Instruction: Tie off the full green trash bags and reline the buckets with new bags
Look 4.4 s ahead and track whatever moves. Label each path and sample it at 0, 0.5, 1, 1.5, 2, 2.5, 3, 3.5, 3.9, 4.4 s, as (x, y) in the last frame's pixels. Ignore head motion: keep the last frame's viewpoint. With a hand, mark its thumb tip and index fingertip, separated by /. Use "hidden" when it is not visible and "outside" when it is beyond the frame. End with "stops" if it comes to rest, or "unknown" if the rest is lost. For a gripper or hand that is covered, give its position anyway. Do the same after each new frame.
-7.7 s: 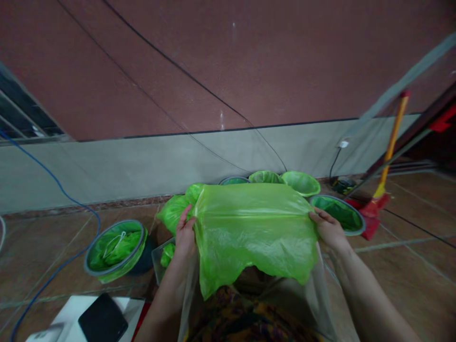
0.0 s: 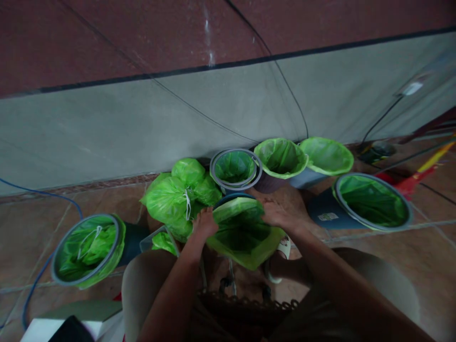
left hand: (214, 225)/(213, 210) (213, 209)/(214, 207) (228, 212)/(230, 211) (220, 212)/(222, 210) (220, 211)/(223, 206) (208, 212)/(210, 207) (219, 209)/(218, 205) (217, 209)/(219, 207) (223, 210)/(225, 207) (216, 210)/(219, 207)

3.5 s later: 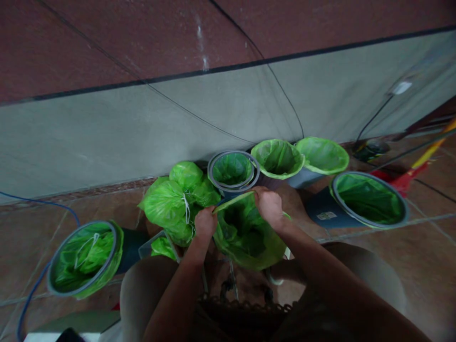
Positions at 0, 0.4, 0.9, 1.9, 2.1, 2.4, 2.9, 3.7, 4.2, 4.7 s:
green plastic trash bag: (249, 231) (248, 239) (250, 234) (247, 233) (246, 234) (245, 238) (246, 236) (243, 233) (238, 231) (239, 233)
left hand: (216, 212)/(217, 211) (222, 213)/(224, 210) (215, 213)/(217, 210) (212, 214)/(213, 207) (213, 214)/(214, 207) (220, 213)/(221, 206) (224, 210)/(225, 209) (222, 211)/(218, 198) (218, 198)/(219, 200) (210, 216)/(207, 211)
right hand: (258, 194)/(255, 194) (244, 207)/(239, 197) (262, 194)/(261, 196) (270, 195)/(271, 199) (271, 202)/(270, 199) (246, 207)/(244, 205) (249, 199)/(247, 195) (258, 203)/(258, 205) unknown

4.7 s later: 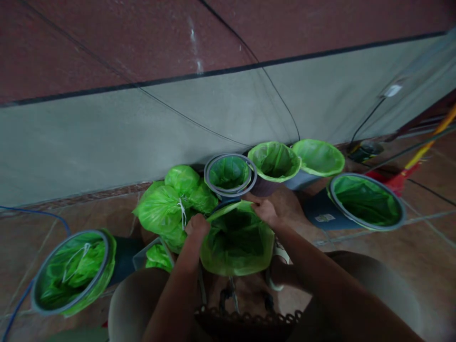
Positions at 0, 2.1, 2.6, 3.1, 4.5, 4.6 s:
left hand: (207, 222)/(204, 217) (210, 212)/(205, 212) (261, 253)/(259, 248) (253, 269)/(249, 250) (254, 198)/(252, 202) (256, 200)/(254, 203)

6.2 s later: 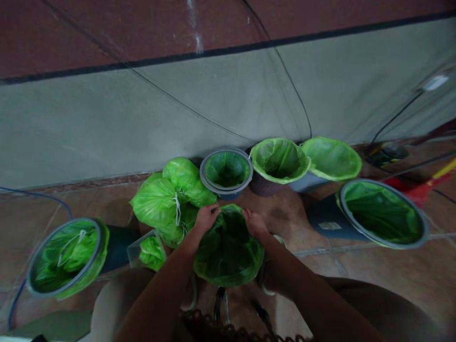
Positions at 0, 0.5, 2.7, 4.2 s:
green plastic trash bag: (228, 246) (227, 247) (236, 239) (237, 240)
left hand: (219, 210)/(220, 208) (212, 223)/(211, 209) (219, 214)/(220, 202) unknown
right hand: (243, 212)/(242, 215) (244, 219)/(246, 210) (248, 209)/(248, 209) (237, 200)/(237, 197)

